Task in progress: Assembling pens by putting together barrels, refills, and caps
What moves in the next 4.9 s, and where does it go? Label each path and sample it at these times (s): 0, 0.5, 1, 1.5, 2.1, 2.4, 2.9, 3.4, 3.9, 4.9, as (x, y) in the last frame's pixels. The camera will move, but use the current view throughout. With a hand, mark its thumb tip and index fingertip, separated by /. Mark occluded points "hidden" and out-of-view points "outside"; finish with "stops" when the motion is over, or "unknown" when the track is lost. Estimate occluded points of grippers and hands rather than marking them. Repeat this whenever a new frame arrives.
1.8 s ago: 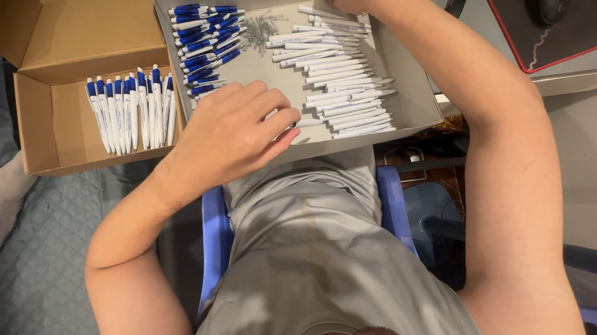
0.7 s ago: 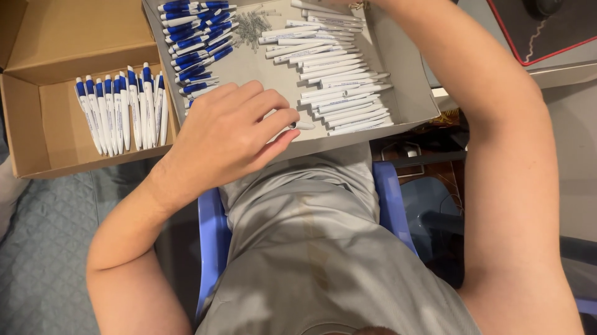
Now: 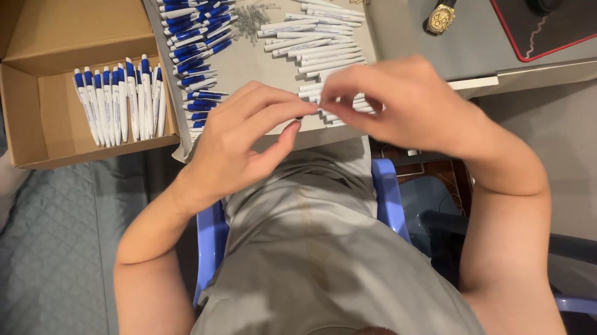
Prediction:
left hand: (295, 119)/(312, 109) (306, 126)/(310, 113) (304, 126)/(307, 109) (308, 125)/(310, 107) (309, 121)/(310, 102) (306, 120)/(307, 101) (305, 117)/(308, 100) (308, 117)/(308, 102) (304, 105)/(289, 78) (227, 57)/(227, 50)
right hand: (328, 100)/(329, 97) (324, 112)/(319, 113) (323, 117)/(312, 112) (331, 108)/(318, 107) (329, 105)/(322, 104) (329, 102)/(320, 98) (325, 105)/(317, 98) (319, 113)/(311, 102) (312, 120)/(296, 85) (343, 86)/(302, 75)

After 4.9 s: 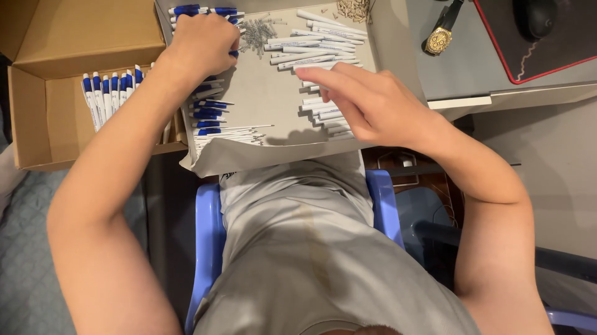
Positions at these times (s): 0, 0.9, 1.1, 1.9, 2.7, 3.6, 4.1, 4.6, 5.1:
blue pen cap with white clicker: hidden hidden hidden hidden hidden hidden (237, 28) (267, 72) (306, 130)
left hand: (229, 57)/(229, 51) (215, 52)/(217, 53) (215, 54)/(216, 52) (211, 49)/(217, 47) (221, 53)/(218, 46) (221, 47)/(225, 49) (240, 29)/(235, 32) (284, 120)/(287, 105) (298, 137)/(303, 124)
right hand: (344, 88)/(305, 76) (321, 111)/(299, 106) (321, 112)/(305, 111) (335, 120)/(299, 130) (316, 134)/(317, 131) (325, 119)/(320, 125) (338, 108)/(332, 113) (334, 108)/(321, 112) (315, 124)/(307, 120)

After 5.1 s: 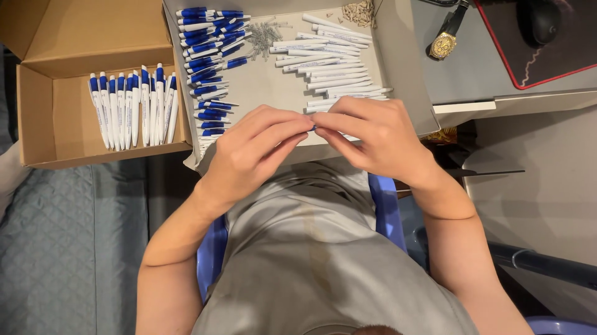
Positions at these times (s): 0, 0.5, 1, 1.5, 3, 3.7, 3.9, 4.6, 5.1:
white pen barrel: hidden hidden (330, 131) (335, 134) (339, 139) (339, 139) (337, 134) (337, 136) (335, 139)
blue pen cap with white clicker: (312, 128) (316, 128) (310, 132) (305, 135) hidden (283, 143) (277, 140) (280, 143) (280, 144)
left hand: (304, 135)/(309, 122) (303, 128)/(315, 130) (307, 131)/(316, 130) (305, 134)/(314, 131) (308, 142)/(318, 139) (297, 143)/(301, 137) (291, 139)/(292, 132) (294, 144)/(299, 132) (297, 147)/(301, 134)
right hand: (320, 123)/(313, 119) (320, 125)/(312, 124) (319, 129)/(315, 124) (320, 133)/(314, 127) (320, 138)/(313, 131) (386, 144)/(334, 109) (358, 137)/(355, 122) (361, 135)/(350, 130) (358, 137)/(356, 148)

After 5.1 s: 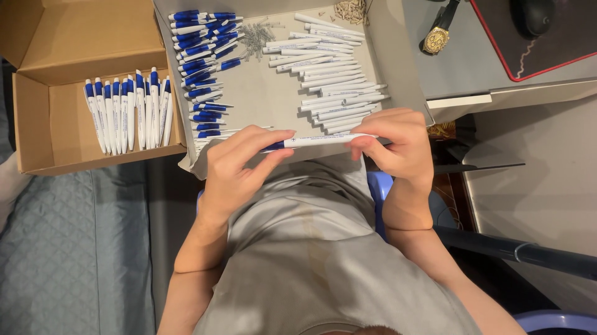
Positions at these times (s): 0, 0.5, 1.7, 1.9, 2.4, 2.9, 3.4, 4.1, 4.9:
right hand: (351, 136)/(350, 148) (350, 136)/(365, 164) (345, 129)/(342, 130) (347, 128)/(343, 136) (348, 128)/(360, 156) (342, 130)/(340, 116) (344, 127)/(339, 130) (350, 125)/(361, 155) (341, 136)/(334, 131)

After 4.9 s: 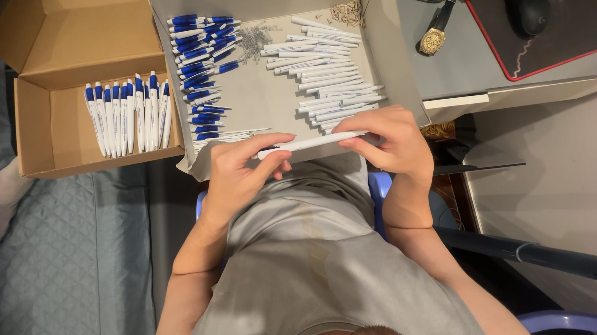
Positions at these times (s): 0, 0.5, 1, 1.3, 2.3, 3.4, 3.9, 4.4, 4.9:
white pen barrel: (322, 140) (321, 142) (327, 146) (329, 141) (331, 134) stops
blue pen cap with white clicker: (269, 151) (267, 154) (271, 150) (275, 148) (278, 141) stops
left hand: (286, 152)/(293, 140) (288, 152)/(294, 139) (294, 159)/(300, 145) (296, 154)/(295, 129) (279, 141)/(287, 131) (286, 146)/(290, 138) (289, 145)/(286, 129) stops
right hand: (339, 135)/(333, 130) (341, 139)/(334, 139) (349, 142)/(365, 157) (347, 139)/(356, 152) (351, 130)/(346, 125) (356, 134)/(375, 156) (355, 130)/(352, 130) (352, 127)/(347, 121) (349, 131)/(345, 130)

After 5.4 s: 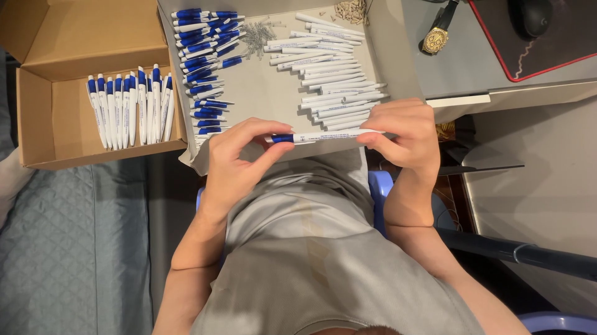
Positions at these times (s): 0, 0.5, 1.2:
white pen barrel: (336, 136) (281, 134) (109, 96)
blue pen cap with white clicker: (281, 139) (221, 116) (76, 34)
left hand: (292, 141)/(291, 130) (237, 121)/(221, 103) (75, 42)/(67, 20)
right hand: (357, 132)/(362, 141) (420, 134)/(369, 110) (467, 311)/(501, 315)

